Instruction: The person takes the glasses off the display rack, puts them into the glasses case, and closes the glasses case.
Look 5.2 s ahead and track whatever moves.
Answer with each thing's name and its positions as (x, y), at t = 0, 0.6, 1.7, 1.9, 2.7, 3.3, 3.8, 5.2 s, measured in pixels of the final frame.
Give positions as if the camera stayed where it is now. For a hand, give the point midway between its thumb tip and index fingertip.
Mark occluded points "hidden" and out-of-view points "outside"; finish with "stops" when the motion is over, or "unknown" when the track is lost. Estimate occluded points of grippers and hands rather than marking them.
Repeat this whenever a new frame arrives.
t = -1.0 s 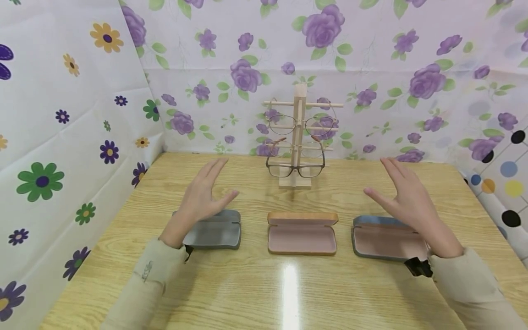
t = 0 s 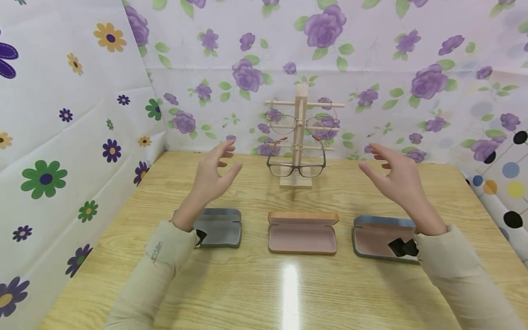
thin gold wire-frame glasses: (302, 124) (302, 124) (302, 124) (302, 124) (301, 122) (300, 120) (301, 123) (303, 135)
left hand: (237, 152) (242, 139) (254, 123) (259, 120) (269, 121) (267, 118) (266, 120) (264, 133)
right hand: (359, 155) (353, 141) (334, 125) (332, 122) (325, 120) (324, 119) (327, 121) (334, 135)

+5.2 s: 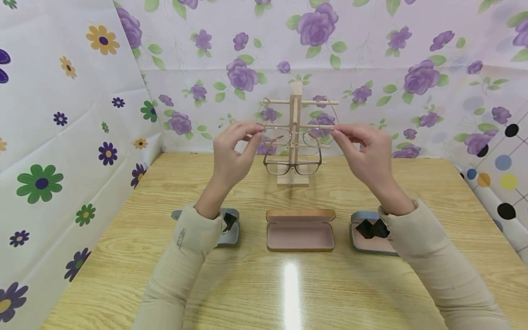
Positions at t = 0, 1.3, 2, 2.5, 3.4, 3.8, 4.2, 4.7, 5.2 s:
thin gold wire-frame glasses: (298, 133) (300, 156) (300, 171) (300, 179) (299, 193) (300, 198) stops
left hand: (259, 132) (259, 152) (260, 168) (259, 176) (261, 190) (262, 195) (262, 197) (264, 196) (263, 193)
right hand: (329, 132) (331, 154) (332, 170) (332, 179) (331, 194) (332, 199) stops

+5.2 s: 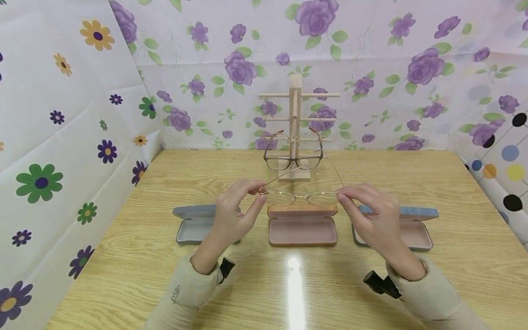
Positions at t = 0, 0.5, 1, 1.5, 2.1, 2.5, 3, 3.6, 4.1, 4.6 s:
left hand: (263, 189) (263, 188) (268, 191) (269, 192) (270, 194) stops

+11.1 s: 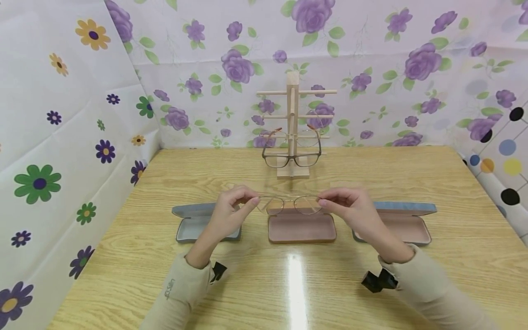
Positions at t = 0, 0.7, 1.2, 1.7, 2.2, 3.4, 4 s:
thin gold wire-frame glasses: (289, 203) (280, 207) (272, 211) (263, 213) (255, 216) (229, 219) (220, 221)
left hand: (256, 200) (250, 204) (244, 207) (237, 210) (227, 211) (205, 215) (195, 217)
right hand: (314, 199) (303, 205) (295, 208) (285, 210) (277, 212) (252, 215) (243, 217)

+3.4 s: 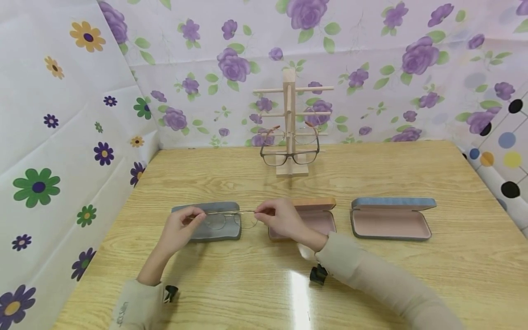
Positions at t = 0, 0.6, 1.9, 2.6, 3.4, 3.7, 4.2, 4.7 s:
thin gold wire-frame glasses: (229, 218) (219, 221) (210, 226) stops
left hand: (204, 215) (194, 217) (186, 220) (186, 221) (169, 201) (174, 201) (177, 205) (177, 209)
right hand: (252, 213) (242, 216) (230, 225) (231, 226) (233, 199) (230, 199) (229, 204) (229, 207)

